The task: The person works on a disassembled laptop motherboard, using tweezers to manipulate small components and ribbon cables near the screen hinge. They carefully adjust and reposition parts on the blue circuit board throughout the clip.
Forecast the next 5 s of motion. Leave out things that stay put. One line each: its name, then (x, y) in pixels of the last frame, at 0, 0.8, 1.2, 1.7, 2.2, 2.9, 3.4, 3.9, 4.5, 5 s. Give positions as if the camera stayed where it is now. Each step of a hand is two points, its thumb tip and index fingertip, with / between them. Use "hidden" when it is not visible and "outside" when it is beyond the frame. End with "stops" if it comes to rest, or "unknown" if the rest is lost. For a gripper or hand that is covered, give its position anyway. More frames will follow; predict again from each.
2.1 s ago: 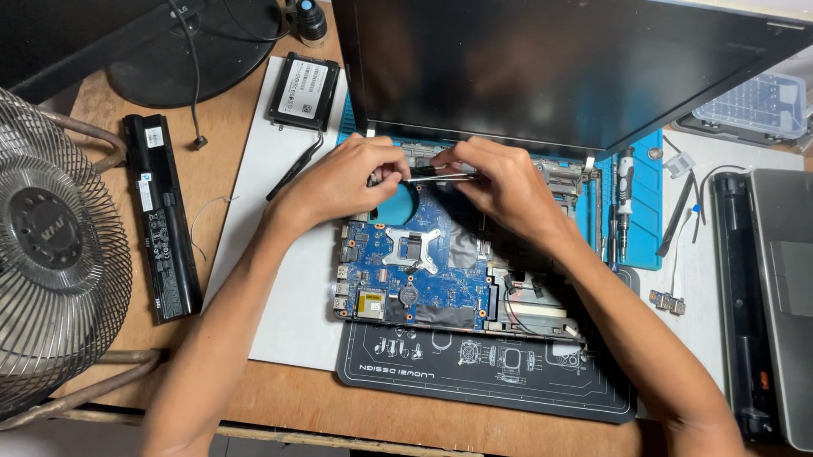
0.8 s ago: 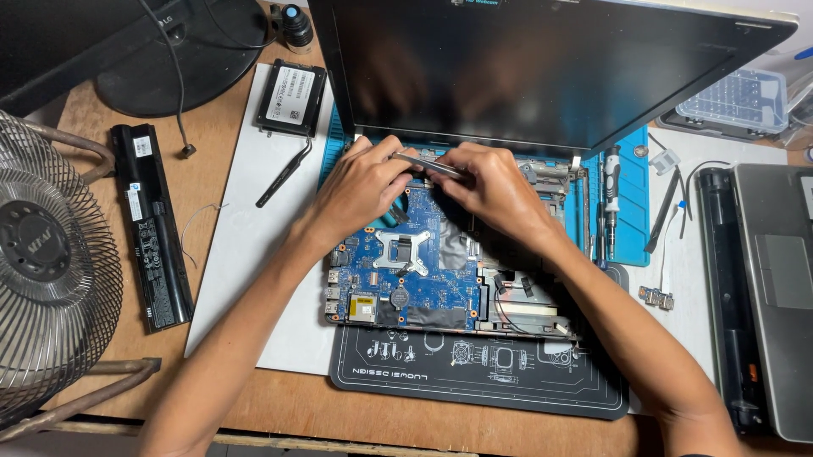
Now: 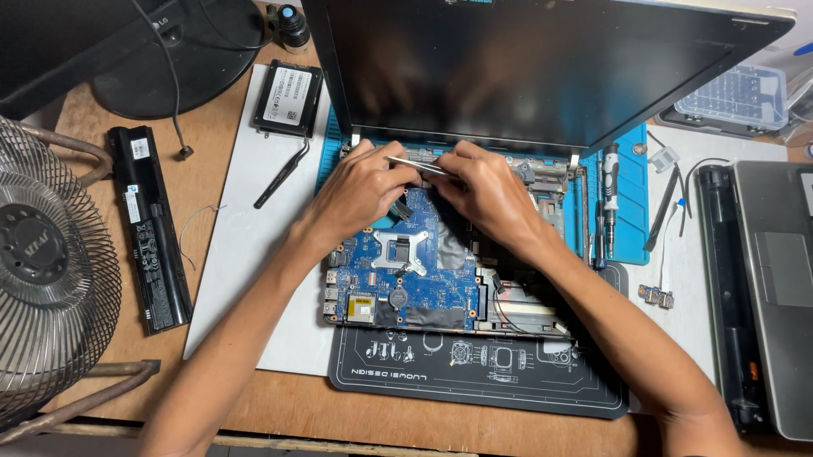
silver metal tweezers: (423, 166) (425, 167) (423, 165) (420, 170) (422, 169) (437, 145) (468, 142) (457, 154) (467, 141) (467, 145)
right hand: (439, 184)/(442, 182) (438, 179)/(442, 170) (440, 178)/(444, 171) (444, 177)/(447, 173) (441, 182)/(448, 179) (450, 162)/(438, 154) (445, 157)/(451, 149) (436, 171)/(439, 164) (445, 160)/(449, 152) (442, 162)/(446, 154)

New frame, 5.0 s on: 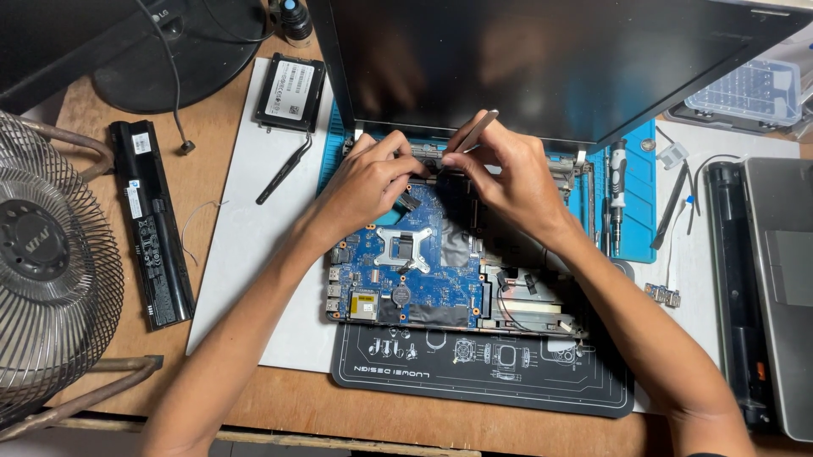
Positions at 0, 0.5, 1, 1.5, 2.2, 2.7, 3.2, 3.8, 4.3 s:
silver metal tweezers: (471, 137) (468, 142) (465, 148) (451, 172) (467, 150) (463, 154) (473, 142) stops
left hand: (408, 172)/(418, 179) (409, 173)/(417, 179) (408, 174)/(418, 181) (409, 177)/(420, 180) (407, 174)/(422, 178) (407, 175)/(421, 181) (407, 175)/(421, 182) (407, 173)/(420, 181) (424, 186)/(422, 183)
right hand: (446, 155)/(450, 147) (443, 159)/(447, 152) (441, 163)/(443, 159) (440, 176)/(442, 182) (445, 167)/(446, 164) (443, 167)/(446, 164) (446, 161)/(448, 153) stops

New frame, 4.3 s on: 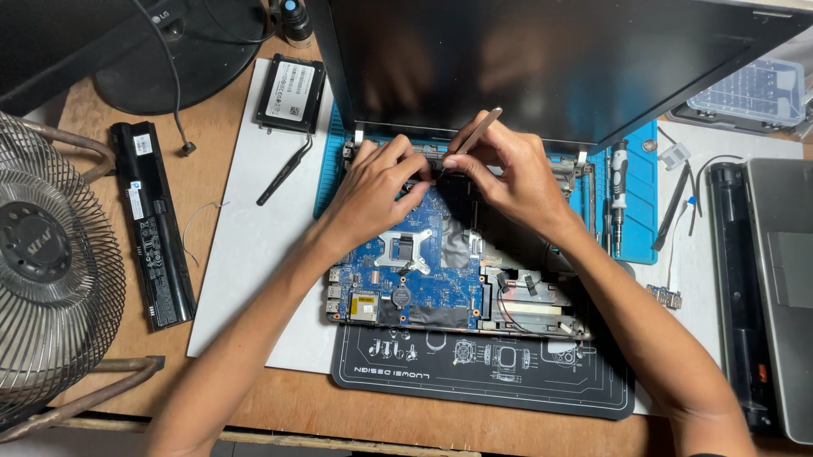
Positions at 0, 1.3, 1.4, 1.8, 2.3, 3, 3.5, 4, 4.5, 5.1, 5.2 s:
silver metal tweezers: (473, 137) (503, 106) (494, 98) (435, 159) (438, 160) (424, 169) (422, 175) (423, 171) (425, 170) (406, 182) (411, 179)
black display cable with connector: (412, 188) (413, 185) (412, 184) (412, 184) (413, 188) (412, 185) (411, 187) (410, 185) (412, 184) (402, 174) (409, 181)
left hand: (424, 185)/(423, 181) (403, 149)/(406, 150) (397, 151)/(401, 150) (397, 168)/(411, 162) (404, 170)/(413, 164) (404, 167)/(395, 157) (388, 165)/(386, 168) (384, 169)/(384, 172) (383, 169)/(385, 178) (384, 182)/(388, 176) (381, 181)/(386, 175)
right hand: (448, 159)/(450, 147) (472, 126)/(476, 112) (475, 126)/(469, 121) (456, 170)/(449, 176) (447, 178)/(441, 174) (441, 182)/(433, 181) (443, 187)/(431, 183) (443, 188)/(423, 172) (443, 183)/(425, 171) (433, 197)/(420, 176) (438, 194)/(420, 173)

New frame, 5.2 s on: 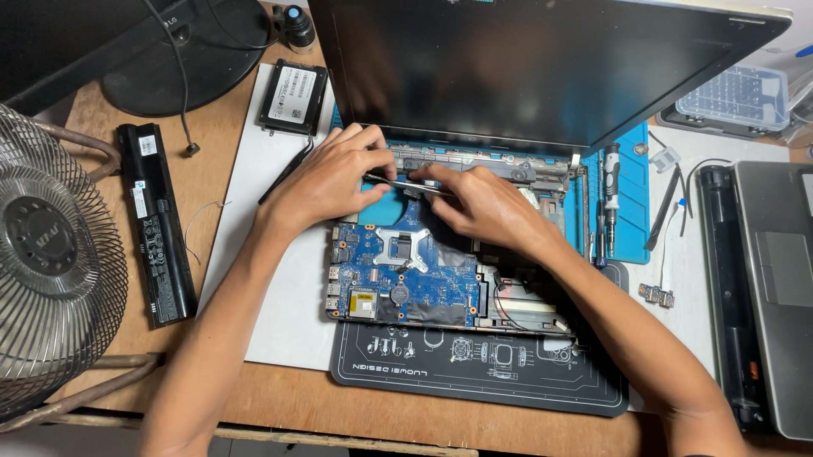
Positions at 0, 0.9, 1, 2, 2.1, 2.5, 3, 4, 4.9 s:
silver metal tweezers: (412, 185) (436, 162) (434, 164) (415, 174) (413, 172) (411, 178) (412, 180) stops
left hand: (382, 187)/(387, 182) (334, 176)/(362, 174) (347, 186)/(373, 182) (353, 202)/(376, 181) (352, 202)/(376, 182) (356, 201)/(376, 179) (358, 201)/(379, 181) (361, 207)/(383, 191) (362, 205)/(387, 190)
right hand: (437, 200)/(420, 179) (440, 183)/(435, 176) (433, 185)/(432, 178) (424, 193)/(422, 175) (427, 192)/(425, 174) (426, 190)/(425, 175) stops

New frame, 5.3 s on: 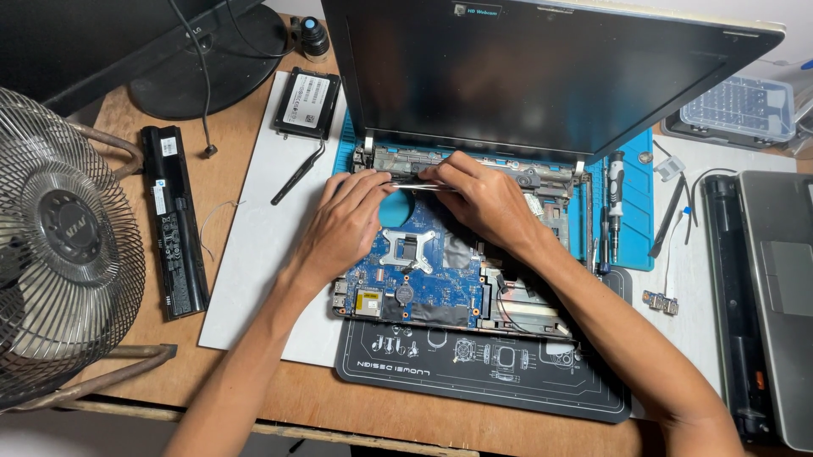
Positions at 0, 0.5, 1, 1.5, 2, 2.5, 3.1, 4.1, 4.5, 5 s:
silver metal tweezers: (422, 187) (422, 187) (422, 186) (422, 186) (424, 187) (425, 183) (426, 184) (428, 178) (434, 174) (436, 171)
left hand: (372, 206)/(395, 195) (378, 205)/(394, 188) (378, 205)/(395, 183) (375, 206)/(394, 183) (374, 207)/(396, 186) (377, 206)/(396, 189) (379, 205)/(393, 187) (358, 194)/(374, 174) (366, 196)/(384, 181) (355, 188)/(370, 175)

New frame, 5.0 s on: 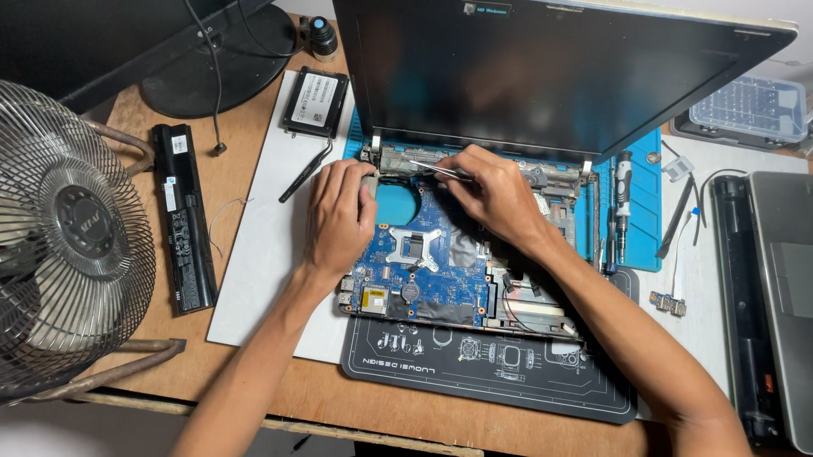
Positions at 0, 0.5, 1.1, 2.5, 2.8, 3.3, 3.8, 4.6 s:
left hand: (360, 187)/(375, 174) (371, 192)/(384, 179) (373, 190)/(383, 178) (369, 190)/(377, 177) (366, 188)/(380, 173) (375, 190)/(387, 175) (381, 195)/(392, 179) (379, 194)/(393, 178)

